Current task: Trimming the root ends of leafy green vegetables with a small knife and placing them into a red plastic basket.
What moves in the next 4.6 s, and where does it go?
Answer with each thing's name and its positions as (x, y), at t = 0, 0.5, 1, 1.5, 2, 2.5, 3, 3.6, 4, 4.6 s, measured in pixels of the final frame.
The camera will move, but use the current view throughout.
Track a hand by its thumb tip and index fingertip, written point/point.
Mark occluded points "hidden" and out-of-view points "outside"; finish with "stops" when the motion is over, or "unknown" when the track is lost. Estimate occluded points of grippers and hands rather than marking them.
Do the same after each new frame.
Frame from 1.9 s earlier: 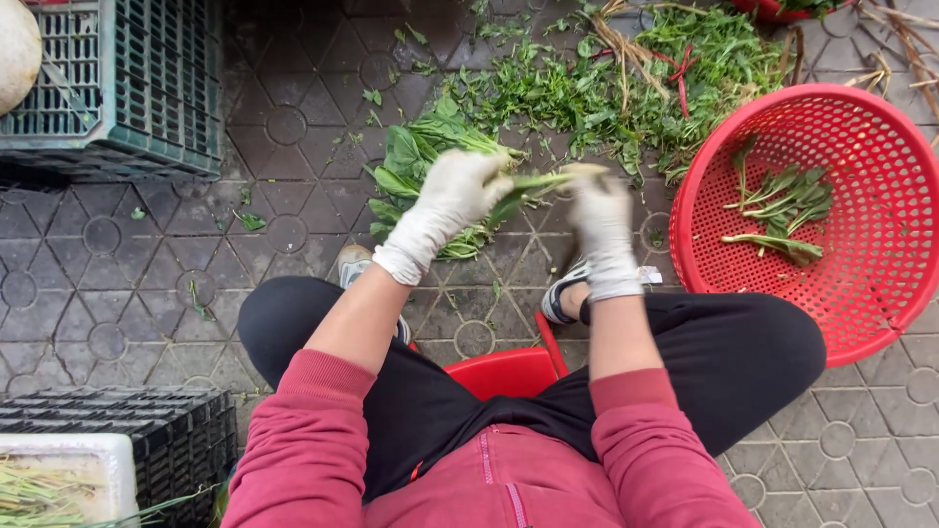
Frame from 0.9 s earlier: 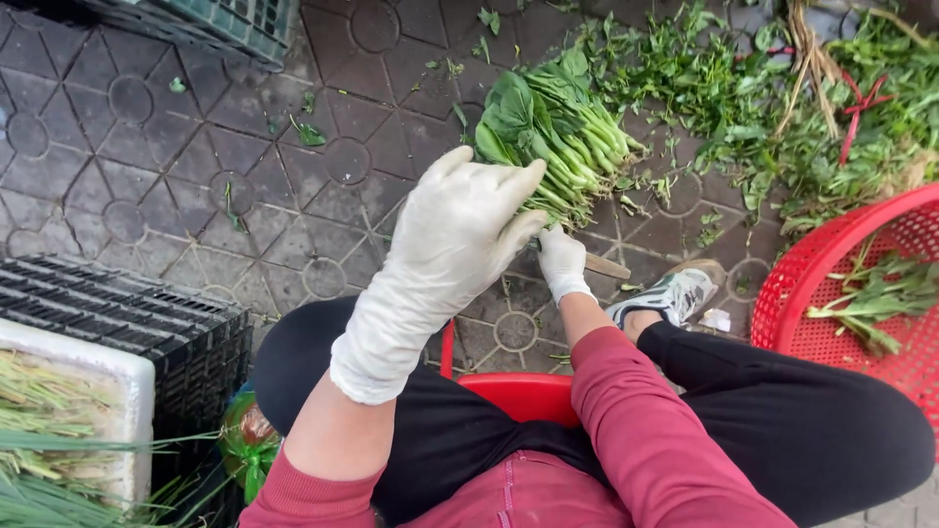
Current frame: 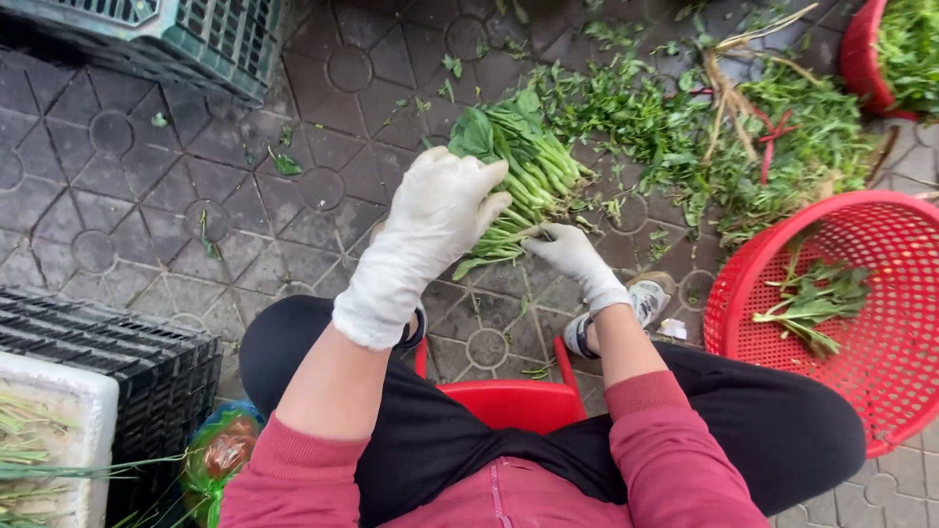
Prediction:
small knife: (582, 288) (599, 295) (573, 291) (587, 294) (658, 299) (532, 251) (596, 264) (569, 295) (580, 290) (569, 296)
leafy green stalk: (496, 246) (509, 219) (513, 229) (517, 228) (834, 308) hidden hidden hidden hidden hidden
leafy green stalk: hidden hidden hidden hidden hidden (521, 248) (524, 219) (508, 253) (502, 258) (505, 251)
left hand: (514, 195)/(512, 165) (559, 212)/(549, 222) (572, 229)/(560, 237) (584, 233)/(571, 238) (573, 194)/(571, 155) (511, 217)/(506, 171) (539, 225)/(534, 207) (555, 251)/(551, 267) (558, 258)/(552, 270) (543, 259)/(536, 270)
right hand: (526, 243)/(524, 232) (645, 219)/(606, 204) (581, 216)/(575, 200) (612, 218)/(596, 215) (746, 283)/(744, 289) (518, 255)/(525, 257) (568, 222)/(574, 211) (596, 216)/(585, 189) (617, 217)/(617, 201) (632, 212)/(600, 209)

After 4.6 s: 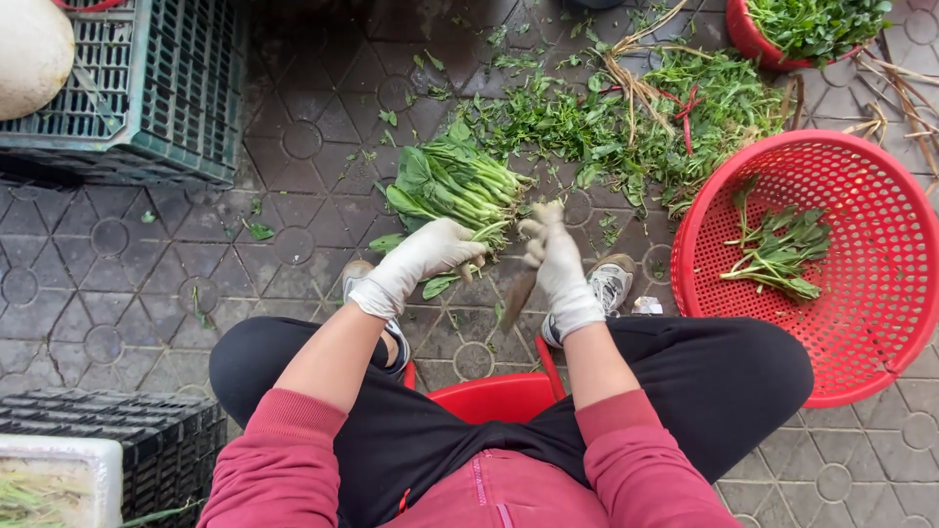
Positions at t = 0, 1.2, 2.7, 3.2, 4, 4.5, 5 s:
small knife: (522, 286) (547, 261) (532, 291) (542, 298) (548, 275) (551, 264) (544, 276)
leafy green stalk: hidden (498, 267) (456, 256) (473, 256) (798, 284) stops
leafy green stalk: hidden hidden hidden hidden hidden (471, 259) (436, 222)
left hand: (487, 254)/(484, 267) (428, 233)/(415, 194) (495, 253)/(490, 251) (518, 252)/(515, 246) (448, 220)/(434, 173) (422, 230)/(405, 182) (469, 257)/(477, 234)
right hand: (555, 197)/(530, 203) (486, 269)/(490, 256) (511, 235)/(509, 222) (538, 230)/(531, 227) (489, 247)/(487, 239) (484, 264)/(483, 255) (495, 257)/(489, 250)

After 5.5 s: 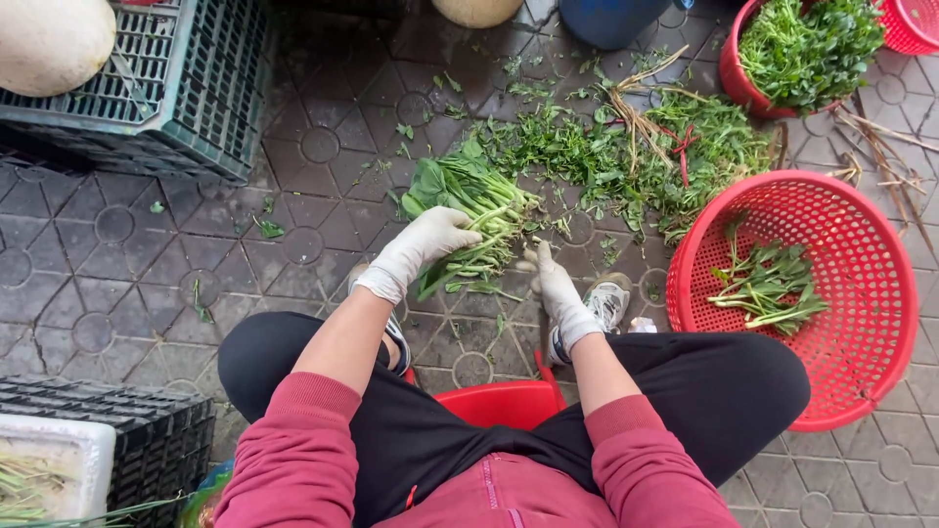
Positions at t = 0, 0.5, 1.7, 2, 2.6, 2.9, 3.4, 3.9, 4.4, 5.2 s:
small knife: (538, 311) (521, 303) (519, 285) (520, 284) (525, 322) (539, 273) (555, 300) (541, 294) (536, 298) hidden
leafy green stalk: (458, 246) (460, 222) (446, 193) (453, 192) (410, 146) (441, 177) (440, 212) (447, 214) (448, 227) (765, 242)
leafy green stalk: hidden hidden hidden hidden (452, 222) (460, 223) (482, 218) (493, 223) (504, 230) hidden
left hand: (479, 236)/(475, 234) (477, 213)/(475, 212) (495, 202)/(491, 188) (502, 206)/(497, 194) (439, 163)/(440, 151) (483, 197)/(475, 181) (478, 224)/(477, 217) (486, 217)/(485, 225) (477, 243)/(476, 237) (574, 215)/(592, 151)
right hand: (533, 238)/(524, 249) (507, 241)/(504, 244) (523, 208)/(510, 199) (539, 205)/(522, 200) (511, 255)/(519, 260) (520, 223)/(521, 218) (564, 214)/(535, 214) (529, 224)/(523, 211) (560, 221)/(546, 225) (514, 259)/(508, 268)

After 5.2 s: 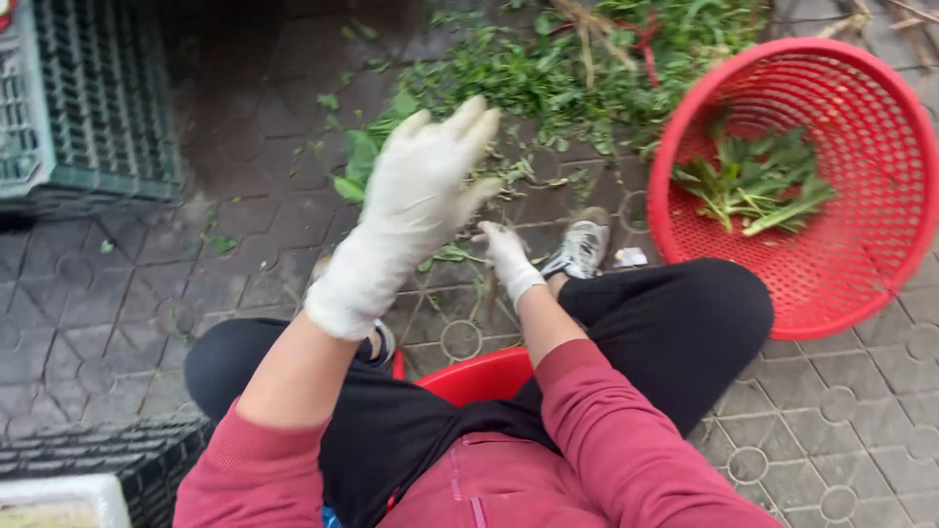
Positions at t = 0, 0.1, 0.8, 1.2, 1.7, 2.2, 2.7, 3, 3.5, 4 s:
small knife: hidden hidden hidden (519, 276) (489, 275) (493, 271) (497, 267) (500, 264) (488, 267) (478, 267)
leafy green stalk: hidden (449, 236) (426, 238) (403, 209) (380, 230) (361, 199) (285, 224) (361, 215) (395, 231) (392, 258)
left hand: (499, 194)/(497, 118) (436, 205)/(419, 151) (390, 218)/(381, 191) (436, 212)/(436, 200) (444, 216)/(445, 212) (398, 200)/(396, 185) (343, 182)/(336, 168) (427, 227)/(428, 209) (425, 215)/(422, 230) (427, 237)/(430, 242)
right hand: (482, 224)/(479, 233) (471, 228)/(473, 230) (461, 227)/(468, 222) (492, 195)/(487, 197) (462, 204)/(459, 195) (475, 239)/(491, 230) (446, 249)/(451, 243) (459, 227)/(457, 225) (469, 194)/(455, 177) (479, 178)/(468, 172)

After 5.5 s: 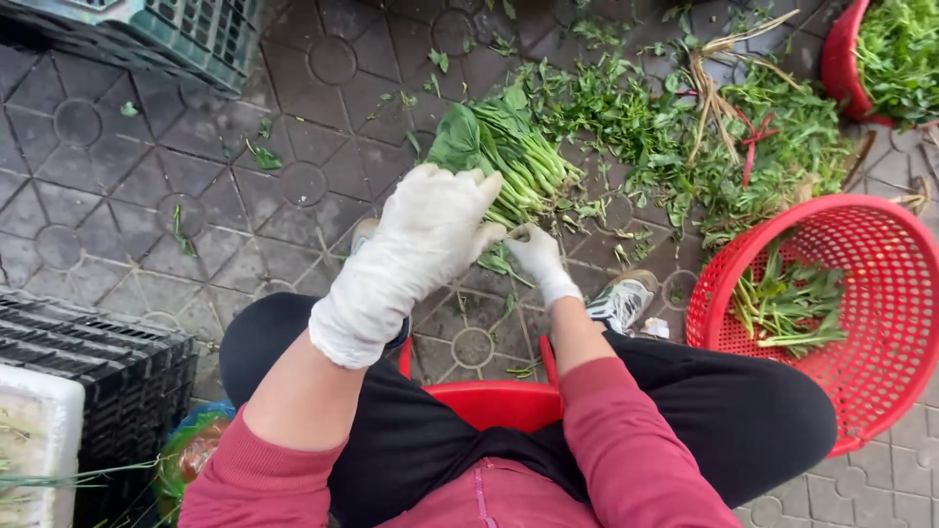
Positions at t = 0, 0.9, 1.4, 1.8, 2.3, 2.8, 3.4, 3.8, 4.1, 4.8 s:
small knife: hidden (574, 292) (585, 306) (572, 301) (572, 306) (572, 290) (561, 248) (559, 239) (581, 297) (540, 295)
leafy green stalk: (499, 241) (497, 213) (485, 212) (491, 221) (495, 223) (493, 232) (501, 231) (503, 246) (512, 252) (799, 317)
left hand: (499, 232)/(496, 183) (545, 250)/(541, 223) (536, 214)/(538, 222) (549, 230)/(554, 236) (551, 243)/(543, 258) (549, 249)/(551, 249) (543, 243)/(536, 251) (547, 257)/(538, 270) (567, 256)/(558, 268) (547, 226)/(553, 180)
right hand: (508, 240)/(513, 237) (576, 223)/(568, 218) (598, 226)/(581, 207) (583, 226)/(568, 211) (591, 223)/(581, 213) (618, 214)/(602, 224) (551, 241)/(559, 232) (558, 237)/(564, 224) (605, 223)/(593, 211) (632, 243)/(629, 242)

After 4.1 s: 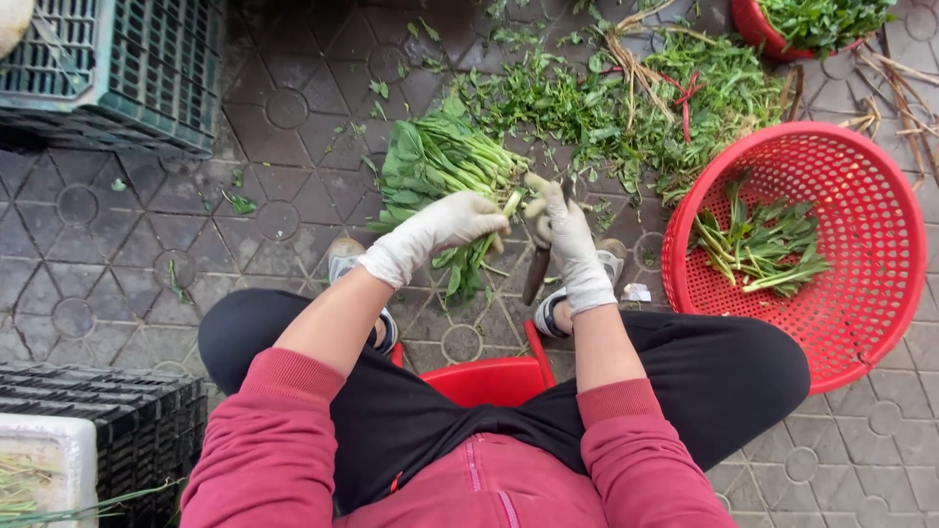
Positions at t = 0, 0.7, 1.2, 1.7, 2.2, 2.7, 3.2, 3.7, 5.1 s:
small knife: (538, 261) (512, 275) (499, 282) (500, 267) (519, 262) (515, 268) (523, 261) (579, 181) (515, 276)
leafy green stalk: (478, 241) (760, 240) hidden hidden hidden hidden hidden hidden hidden
leafy green stalk: hidden hidden (468, 260) (462, 186) (458, 192) (459, 196) (461, 222) (447, 228) (454, 200)
left hand: (509, 222)/(507, 236) (480, 194)/(476, 153) (456, 192)/(444, 170) (477, 205)/(469, 184) (465, 204)/(457, 193) (472, 208)/(463, 194) (482, 219)/(477, 229) (465, 237)/(461, 235) (460, 225)/(459, 212)
right hand: (541, 186)/(532, 180) (591, 210)/(589, 210) (472, 230)/(474, 228) (516, 181)/(513, 184) (524, 185)/(511, 178) (523, 187)/(510, 186) (511, 193)/(510, 175) (553, 183)/(578, 163) (520, 191)/(505, 198)

